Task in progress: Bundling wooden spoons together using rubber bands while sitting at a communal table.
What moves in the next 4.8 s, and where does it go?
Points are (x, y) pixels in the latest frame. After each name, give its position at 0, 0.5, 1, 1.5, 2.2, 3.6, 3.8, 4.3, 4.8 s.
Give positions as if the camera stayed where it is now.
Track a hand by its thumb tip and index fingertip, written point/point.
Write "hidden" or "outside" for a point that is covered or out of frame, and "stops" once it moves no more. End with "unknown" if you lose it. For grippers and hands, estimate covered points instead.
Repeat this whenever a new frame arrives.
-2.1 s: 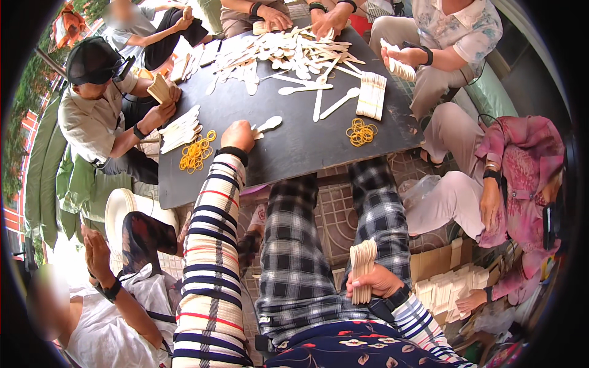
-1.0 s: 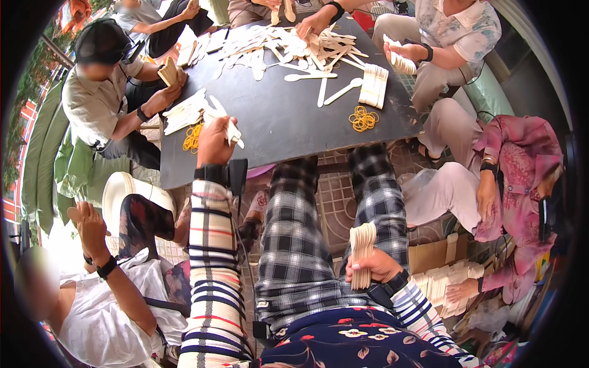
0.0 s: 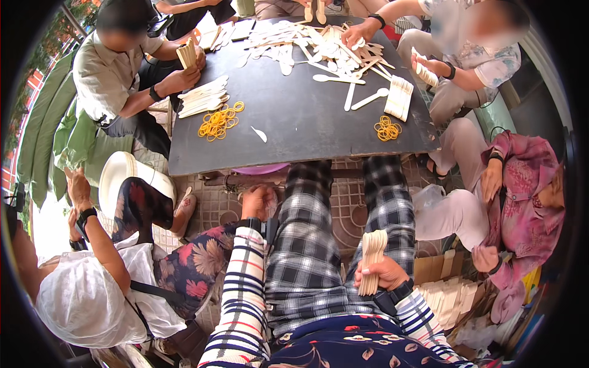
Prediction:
stacked bundle of wooden spoons: (372, 261) (373, 261) (373, 260) (372, 261) (376, 259) (357, 249) (365, 254) (367, 261) (367, 262)
broken wooden spoon fragment: (260, 134) (254, 141) (247, 148) hidden hidden hidden hidden hidden hidden
left hand: (264, 184)/(265, 185) (264, 133)/(255, 135) (251, 158)/(250, 162) (257, 171)/(258, 173) (381, 270)/(386, 243) (362, 242)/(363, 234) (374, 250)/(373, 242) (378, 259)/(378, 252) (377, 260)/(377, 252)
right hand: (365, 271)/(360, 268) (365, 270)/(360, 267) (364, 270)/(358, 267) (364, 269)/(358, 266) (366, 275)/(357, 264) (399, 333)/(399, 336) (394, 323)/(395, 325) (405, 324)/(401, 331) (398, 320)/(398, 321)

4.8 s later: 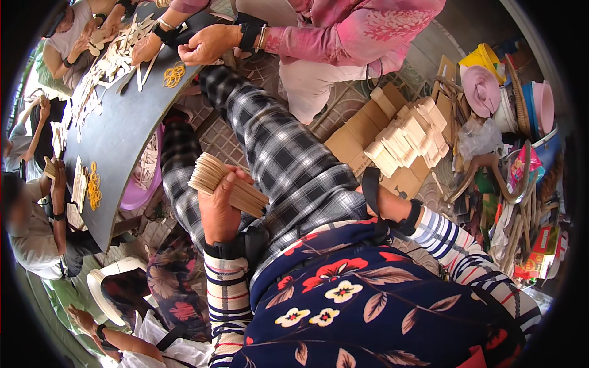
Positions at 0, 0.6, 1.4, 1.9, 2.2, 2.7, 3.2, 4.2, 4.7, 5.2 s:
stacked bundle of wooden spoons: (228, 186) (290, 173) (328, 171) (328, 173) (292, 154) (254, 164) (210, 171) (195, 189) (198, 192) (201, 193)
crumpled white tissue: hidden hidden hidden hidden (405, 154) (292, 143) (261, 117) (199, 146) (201, 149) (205, 153)
left hand: (232, 175)/(232, 168) (298, 184)/(302, 171) (328, 183)/(333, 169) (328, 182)/(330, 175) (303, 167)/(305, 157) (277, 170)/(276, 151) (220, 163)/(220, 147) (183, 176)/(186, 166) (187, 182)/(189, 171) (191, 184)/(193, 172)
right hand: (355, 199)/(358, 200) (345, 192)/(332, 180) (353, 183)/(345, 178) (379, 206)/(377, 198) (412, 165)/(403, 158) (299, 143)/(293, 146) (308, 81)/(295, 87) unknown

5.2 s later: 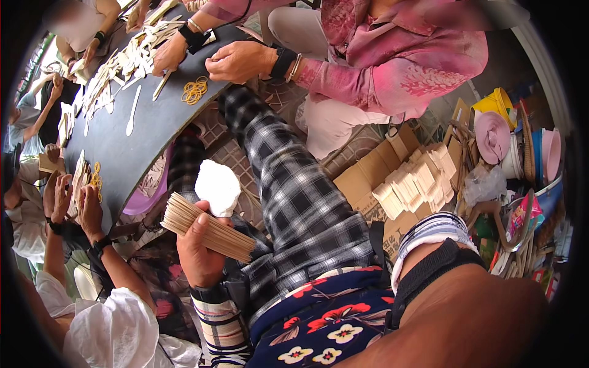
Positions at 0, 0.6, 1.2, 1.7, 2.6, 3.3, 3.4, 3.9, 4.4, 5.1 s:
stacked bundle of wooden spoons: (209, 228) (212, 228) (213, 226) (218, 226) (219, 227) (222, 227) (223, 228) (245, 226) (258, 229) (245, 224)
crumpled white tissue: (217, 188) (222, 188) (226, 187) (232, 187) (230, 188) (238, 189) (239, 190) (278, 200) (289, 207) (274, 204)
left hand: (201, 218)/(202, 204) (205, 219)/(207, 204) (212, 216)/(213, 204) (218, 217)/(218, 204) (216, 217)/(215, 205) (220, 216)/(221, 204) (223, 217)/(224, 206) (255, 216)/(253, 199) (264, 216)/(266, 199) (259, 219)/(252, 201)
right hand: (246, 351)/(231, 330) outside/(316, 360) outside outside outside outside outside (295, 194)/(286, 183) (301, 193)/(279, 169) (295, 201)/(283, 173)

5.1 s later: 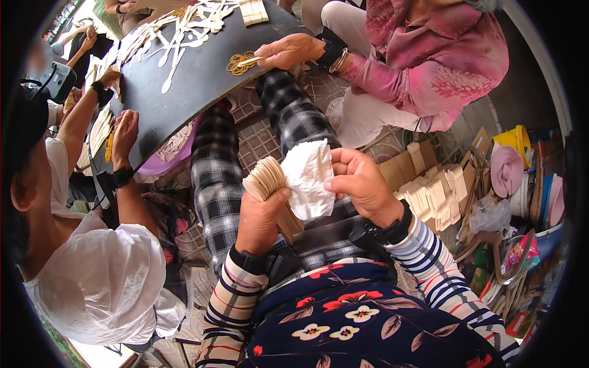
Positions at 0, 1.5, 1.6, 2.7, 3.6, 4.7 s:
stacked bundle of wooden spoons: (273, 195) (270, 184) (258, 179) (269, 188) (276, 189) (293, 201)
crumpled white tissue: (307, 179) (303, 188) (296, 180) (308, 172) (383, 222) hidden
left hand: (289, 191)/(284, 174) (285, 189)/(284, 174) (275, 182)/(274, 170) (286, 189)/(283, 171) (293, 190)/(293, 181) (307, 209)/(311, 197)
right hand: (330, 179)/(321, 152) (298, 187)/(293, 179) (299, 183)/(295, 178) (319, 170)/(315, 148) (390, 226)/(392, 225) (372, 225)/(363, 237)

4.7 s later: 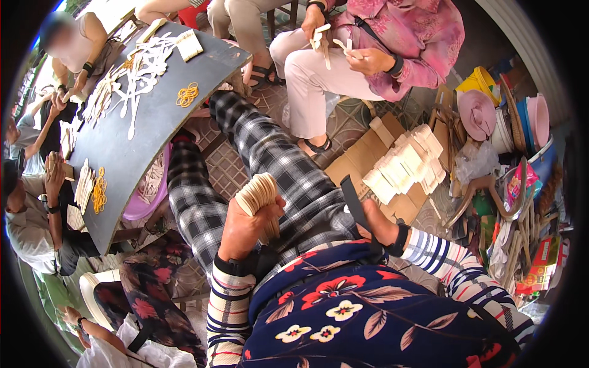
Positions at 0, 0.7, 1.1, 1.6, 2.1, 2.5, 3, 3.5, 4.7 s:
stacked bundle of wooden spoons: (261, 204) (264, 204) (271, 193) (317, 211) (335, 184) (339, 183) (339, 189) (227, 166) (229, 172)
left hand: (277, 208)/(277, 195) (281, 207)/(279, 194) (285, 203)/(287, 192) (313, 227)/(321, 211) (324, 195)/(330, 183) (325, 193)/(332, 186) (324, 200)/(332, 191) (227, 153)/(230, 141) (223, 159)/(218, 147)
right hand: (353, 206)/(348, 220) (343, 197)/(330, 220) (348, 213)/(337, 229) (352, 220)/(342, 228) (365, 230)/(356, 231) (376, 235)/(368, 234) (386, 240)/(378, 236) (263, 196)/(251, 152) (256, 200)/(262, 178)

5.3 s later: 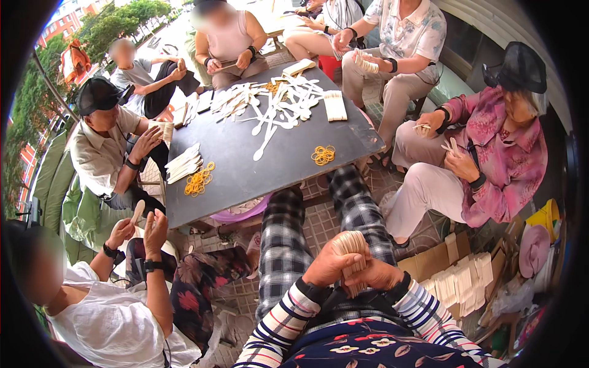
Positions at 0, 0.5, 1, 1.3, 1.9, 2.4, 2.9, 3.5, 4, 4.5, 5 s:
stacked bundle of wooden spoons: (352, 260) (350, 262) (349, 265) (352, 272) (344, 264) (336, 266) (336, 267) (345, 265) (347, 258) (336, 255) (336, 257)
left hand: (360, 257)/(363, 240) (360, 259)/(359, 242) (356, 255)/(356, 243) (363, 260)/(364, 248) (354, 261)/(353, 245) (262, 237)/(243, 214) (97, 218)/(85, 226) (270, 239)/(265, 228) (182, 182)/(177, 172) (181, 173)/(182, 173) (185, 170)/(186, 172)
right hand: (345, 282)/(339, 272) (344, 285)/(341, 283) (344, 289)/(339, 282) (350, 289)/(337, 276) (339, 285)/(334, 278) (332, 284)/(330, 279) (331, 281)/(332, 278) (337, 279)/(337, 276) (336, 270)/(338, 268) (327, 267)/(328, 266) (327, 268)/(328, 266)

